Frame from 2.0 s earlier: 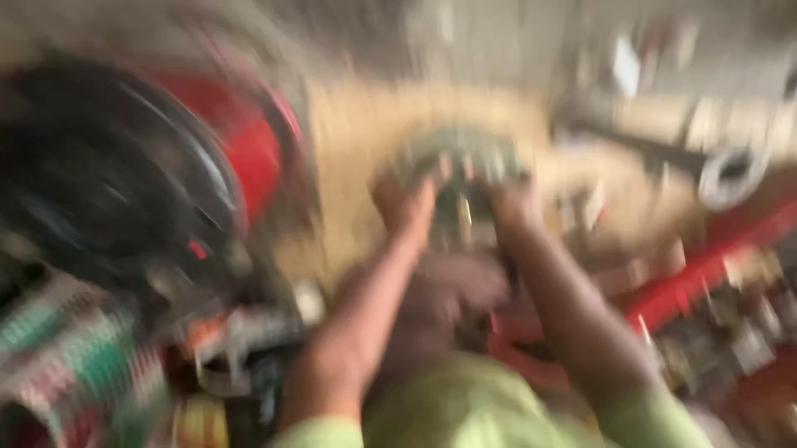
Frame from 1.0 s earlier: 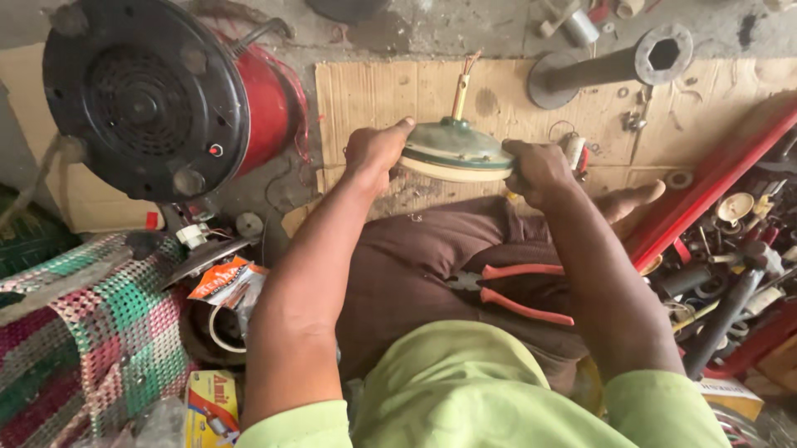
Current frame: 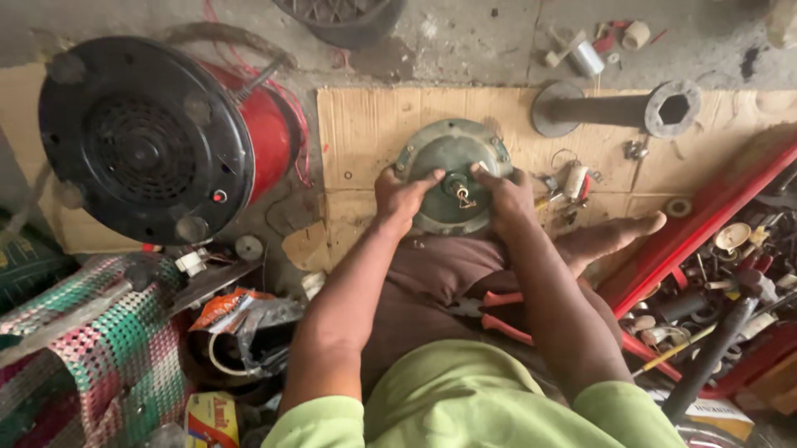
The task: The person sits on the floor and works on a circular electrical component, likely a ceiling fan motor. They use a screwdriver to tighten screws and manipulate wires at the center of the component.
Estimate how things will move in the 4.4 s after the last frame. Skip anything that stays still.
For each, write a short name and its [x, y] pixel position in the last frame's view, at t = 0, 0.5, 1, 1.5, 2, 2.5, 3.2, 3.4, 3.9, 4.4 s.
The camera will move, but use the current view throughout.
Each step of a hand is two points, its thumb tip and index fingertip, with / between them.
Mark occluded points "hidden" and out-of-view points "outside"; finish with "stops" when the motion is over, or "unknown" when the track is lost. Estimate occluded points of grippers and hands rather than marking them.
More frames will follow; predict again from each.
green round ceiling fan motor: [453, 175] [472, 173] [451, 166] [451, 147] [448, 147] [445, 147] stops
left hand: [440, 173]/[426, 166] [448, 180]/[417, 153] [442, 157]/[403, 139] [473, 167]/[432, 128] [471, 169]/[424, 129] [469, 166]/[419, 127] [468, 167]/[413, 129] stops
right hand: [479, 166]/[493, 166] [504, 187]/[544, 156] [485, 168]/[473, 167] [511, 159]/[500, 141] [503, 141]/[505, 137] [505, 150]/[500, 127] [514, 141]/[500, 121] [503, 145]/[500, 125] [514, 130]/[501, 129] [496, 135]/[495, 136]

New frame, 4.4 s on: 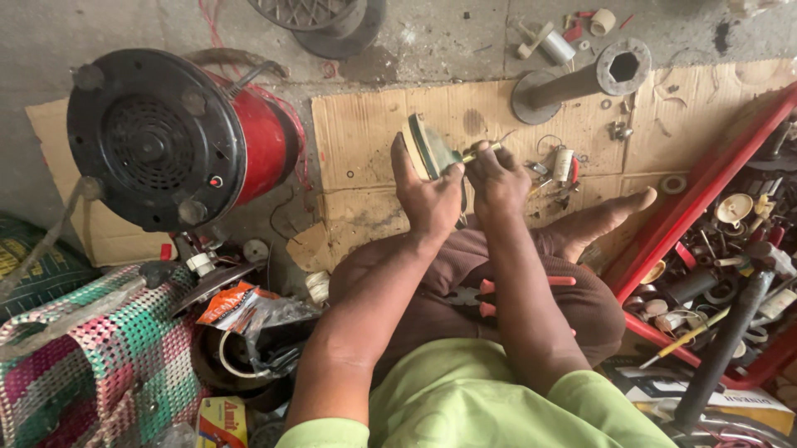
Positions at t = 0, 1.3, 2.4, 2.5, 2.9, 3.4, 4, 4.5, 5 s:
green round ceiling fan motor: [430, 148] [434, 157] [433, 155] [434, 156] [426, 157] [400, 177] [417, 180] stops
left hand: [454, 163]/[401, 131] [451, 170]/[444, 101] [449, 168]/[442, 101] [448, 168]/[442, 101] [441, 166]/[436, 102] [385, 161]/[370, 145] [395, 170]/[378, 167] [396, 172]/[379, 159] [400, 173]/[383, 160]
right hand: [481, 130]/[482, 133] [479, 172]/[477, 196] [481, 175]/[478, 200] [479, 174]/[478, 199] [479, 205]/[491, 171] [619, 131]/[620, 125] [600, 162]/[606, 153] [502, 172]/[499, 161] [469, 146]/[464, 139]

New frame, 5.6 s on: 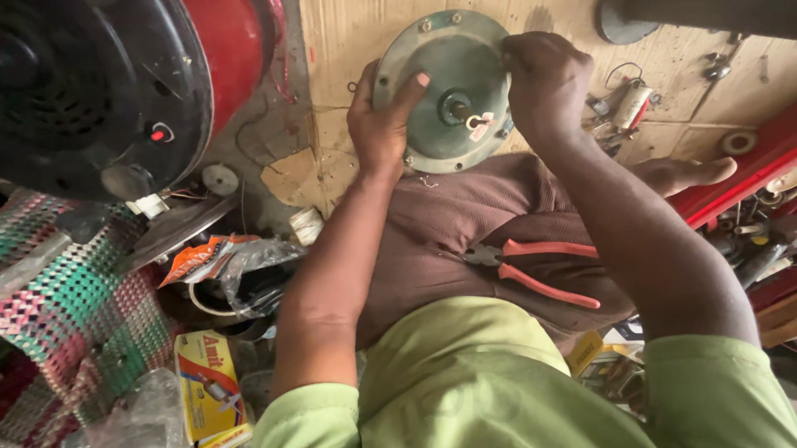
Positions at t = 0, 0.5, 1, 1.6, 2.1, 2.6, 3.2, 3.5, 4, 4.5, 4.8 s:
green round ceiling fan motor: [445, 93] [452, 92] [407, 93] [412, 91] [423, 90] [446, 89] [403, 75] [381, 67] [387, 83] [401, 80] [407, 74]
left hand: [422, 79]/[402, 57] [420, 97]/[401, 53] [383, 85]/[358, 27] [392, 88]/[367, 28] [406, 77]/[373, 25] [432, 72]/[400, 16] [375, 41]/outside [369, 46]/[324, 4] [369, 105]/[323, 76] [385, 105]/[336, 77] [391, 103]/[343, 73]
right hand: [517, 58]/[507, 45] [522, 57]/[522, 45] [474, 67]/[477, 47] [475, 49]/[471, 46] [486, 53]/[480, 49] [517, 21]/[493, 57] [500, 72]/[483, 88] [790, 214]/[787, 208] [677, 40]/[690, 58] [737, 67]/[742, 54] [571, 105]/[567, 94]

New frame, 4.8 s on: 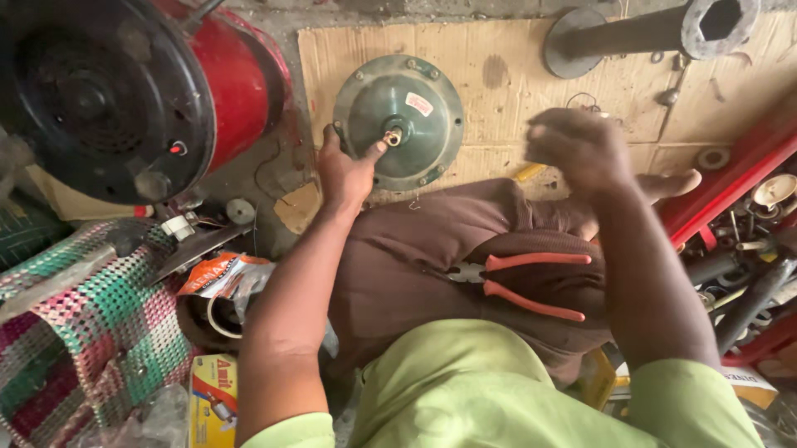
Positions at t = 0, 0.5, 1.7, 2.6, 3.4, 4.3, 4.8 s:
green round ceiling fan motor: [398, 122] [408, 123] [412, 122] [412, 120] [419, 112] [420, 115] [413, 120]
grey flanged stand with hexagonal hole: [644, 34] [644, 34] [644, 34] [644, 34] [537, 127] [581, 84] [606, 64]
left hand: [386, 146]/[345, 125] [398, 143]/[360, 128] [407, 144]/[343, 118] [404, 144]/[347, 117] [419, 130]/[362, 115] [413, 132]/[366, 120] [379, 86]/[357, 75]
right hand: [535, 133]/[533, 125] [482, 120]/[479, 116] [465, 115]/[466, 114] [565, 103]/[558, 116] [520, 127]/[537, 80] [560, 80]/[572, 62] [481, 130]/[482, 116]

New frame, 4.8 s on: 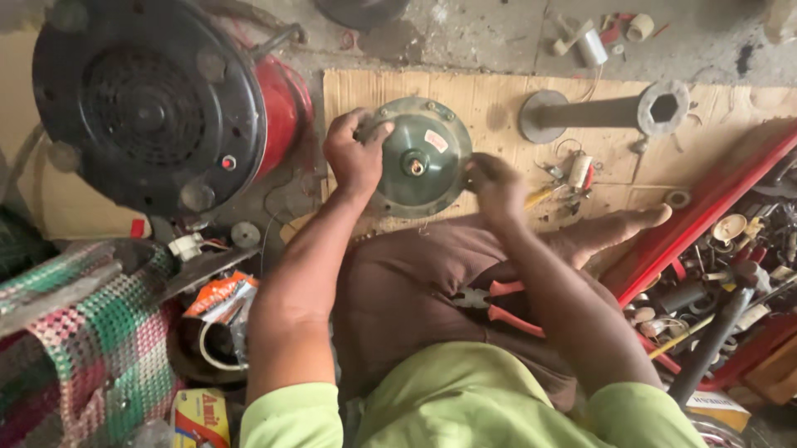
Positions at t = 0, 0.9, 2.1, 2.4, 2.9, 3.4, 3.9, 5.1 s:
green round ceiling fan motor: [417, 157] [416, 162] [413, 164] [412, 164] [401, 164] [410, 169] [415, 165] [423, 156]
left hand: [389, 125]/[368, 113] [384, 120]/[382, 113] [382, 124]/[373, 122] [380, 121]/[373, 120] [358, 140]/[339, 138] [430, 207]/[407, 139] [434, 206]/[410, 138] [444, 198]/[418, 131]
right hand: [477, 169]/[477, 157] [466, 167]/[464, 158] [461, 160]/[469, 158] [460, 165]/[466, 164] [502, 172]/[499, 154] [633, 107]/[632, 112] [575, 178]/[575, 170] [476, 152]/[476, 152]

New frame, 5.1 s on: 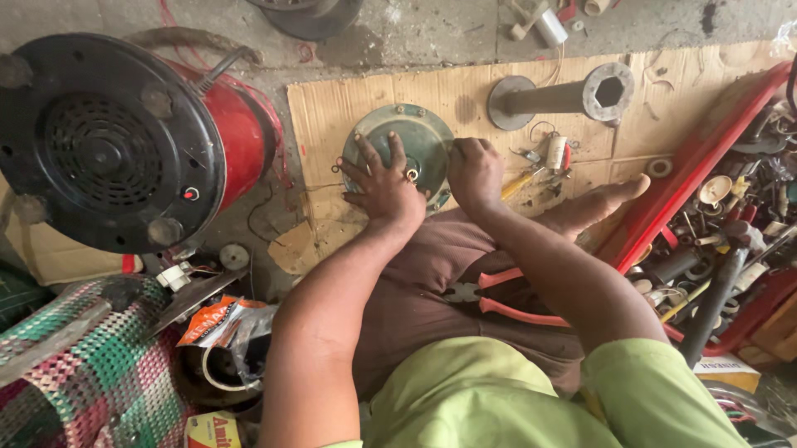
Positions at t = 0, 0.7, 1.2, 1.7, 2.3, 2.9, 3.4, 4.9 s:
green round ceiling fan motor: [401, 157] [401, 158] [399, 159] [390, 158] [380, 156] [367, 151] [363, 154] [357, 154]
orange-handled pliers: [501, 294] [501, 294] [501, 294] [501, 294] [501, 294] [491, 283] [596, 326] [626, 246]
left hand: [428, 196]/[392, 132] [428, 194]/[393, 131] [426, 195]/[391, 132] [413, 195]/[379, 134] [394, 188]/[363, 128] [374, 175]/[349, 133] [356, 156]/[329, 152] [333, 162]/[342, 162]
right hand: [454, 146]/[454, 146] [450, 142]/[461, 133] [448, 140]/[459, 146] [435, 145]/[437, 144] [425, 136]/[433, 136] [444, 289]/[443, 255] [508, 327]/[465, 305] [541, 323]/[546, 314]

